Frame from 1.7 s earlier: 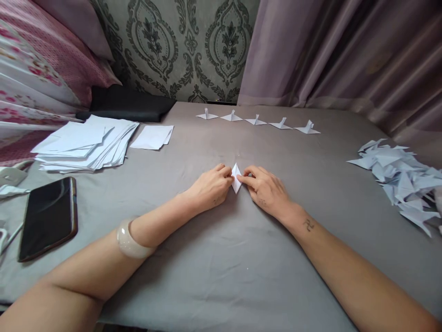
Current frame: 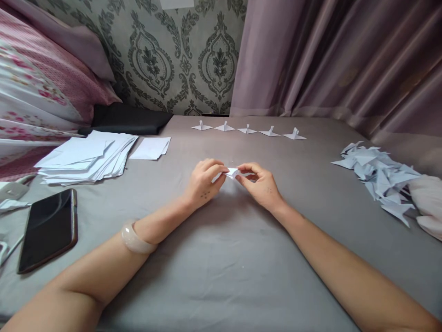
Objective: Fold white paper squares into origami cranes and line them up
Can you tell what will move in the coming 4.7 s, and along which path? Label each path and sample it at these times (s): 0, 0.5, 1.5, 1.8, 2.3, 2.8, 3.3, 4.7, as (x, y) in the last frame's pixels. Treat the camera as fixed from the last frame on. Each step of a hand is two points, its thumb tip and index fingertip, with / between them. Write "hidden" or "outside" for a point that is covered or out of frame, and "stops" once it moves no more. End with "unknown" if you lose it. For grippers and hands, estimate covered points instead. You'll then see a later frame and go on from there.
partly folded white paper crane: (233, 172) (228, 185) (228, 183) (228, 184) (228, 185) (228, 184) (230, 180) (238, 177)
left hand: (227, 173)/(229, 175) (221, 190)/(227, 187) (222, 181)/(220, 185) (222, 182)/(219, 183) (219, 192)/(222, 193) (223, 183)/(221, 186) (231, 179)/(225, 179) (235, 180)/(234, 175)
right hand: (237, 176)/(237, 172) (238, 190)/(228, 185) (234, 179)/(232, 184) (235, 181)/(230, 181) (237, 186)/(227, 184) (241, 186)/(230, 185) (240, 181)/(237, 171) (244, 172)/(240, 178)

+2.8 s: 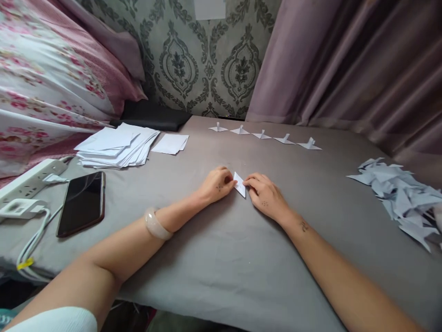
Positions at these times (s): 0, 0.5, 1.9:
partly folded white paper crane: (240, 184) (243, 181) (253, 178)
left hand: (235, 183)/(233, 186) (245, 180)/(238, 179) (250, 180)/(249, 176)
right hand: (253, 188)/(241, 186) (252, 183)/(250, 174) (259, 174)/(254, 180)

